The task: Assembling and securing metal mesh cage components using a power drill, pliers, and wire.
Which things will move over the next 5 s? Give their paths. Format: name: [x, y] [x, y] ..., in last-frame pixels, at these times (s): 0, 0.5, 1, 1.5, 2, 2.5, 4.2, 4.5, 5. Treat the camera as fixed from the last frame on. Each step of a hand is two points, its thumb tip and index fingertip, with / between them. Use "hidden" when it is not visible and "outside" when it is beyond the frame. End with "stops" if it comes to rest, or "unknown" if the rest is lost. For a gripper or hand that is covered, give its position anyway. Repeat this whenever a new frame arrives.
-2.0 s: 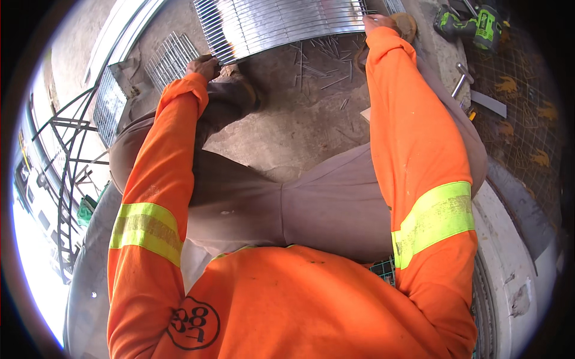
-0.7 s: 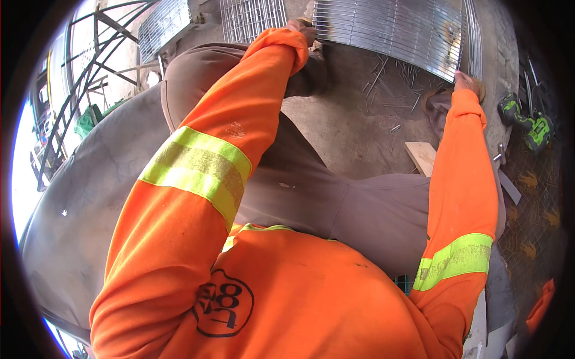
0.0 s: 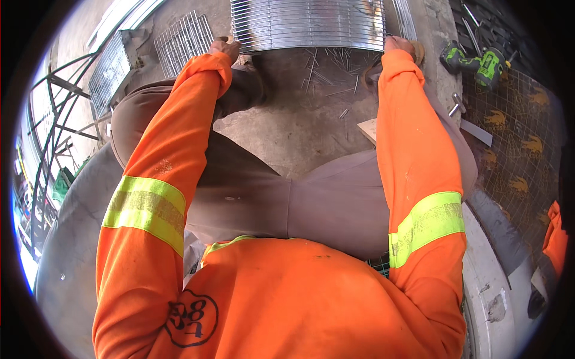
wire mesh cage with sheet metal panel: [308, 20] [320, 13] stops
hooked metal wire: hidden [353, 77] hidden hidden hidden [381, 67] [377, 56] [379, 58] [377, 51]
left hand: [239, 50]/[232, 45] [331, 75]/[326, 67] [339, 88]/[332, 83] [342, 65]/[327, 49] [440, 60]/[436, 45] [403, 156]/[400, 146] [388, 146]/[386, 134] stops
right hand: [384, 34]/[385, 36] [366, 55]/[366, 52] [363, 75]/[367, 70] [352, 82]/[354, 75] [409, 60]/[408, 57] [387, 53]/[388, 52] [383, 44]/[390, 37] [382, 45]/[390, 39] [378, 37]/[386, 30]

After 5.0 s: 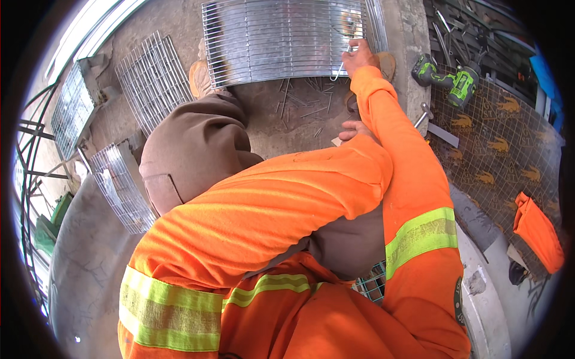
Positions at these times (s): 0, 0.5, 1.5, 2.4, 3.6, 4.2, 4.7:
hooked metal wire: [341, 67] [343, 69] [345, 78] [330, 82] [309, 62] hidden hidden
yellow and gray pliers: hidden hidden hidden hidden hidden [377, 224] [412, 239]
left hand: [356, 164]/[352, 150] [365, 163]/[360, 150] [386, 162]/[378, 152] [323, 94]/[321, 98] [307, 56]/[303, 50] [317, 55]/[312, 55] [321, 68]/[321, 68]
right hand: [342, 52]/[350, 44] [349, 55]/[359, 50] [352, 75]/[358, 73] [333, 86]/[338, 83] [347, 223]/[365, 216] [364, 232]/[364, 221] [396, 254]/[405, 238]

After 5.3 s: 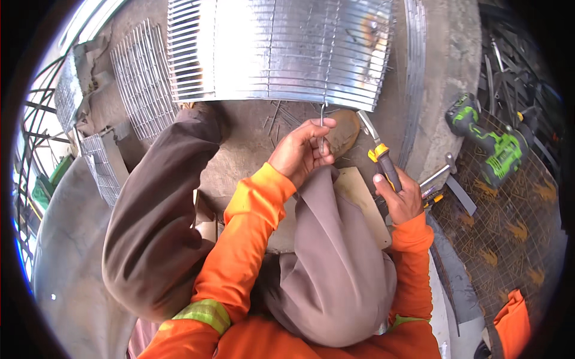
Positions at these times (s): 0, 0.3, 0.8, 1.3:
yellow and gray pliers: [379, 153] [368, 147] [364, 146] [363, 142]
right hand: [380, 178]/[380, 165] [372, 171]/[370, 173] [367, 175]/[368, 162] [373, 167]/[374, 138]

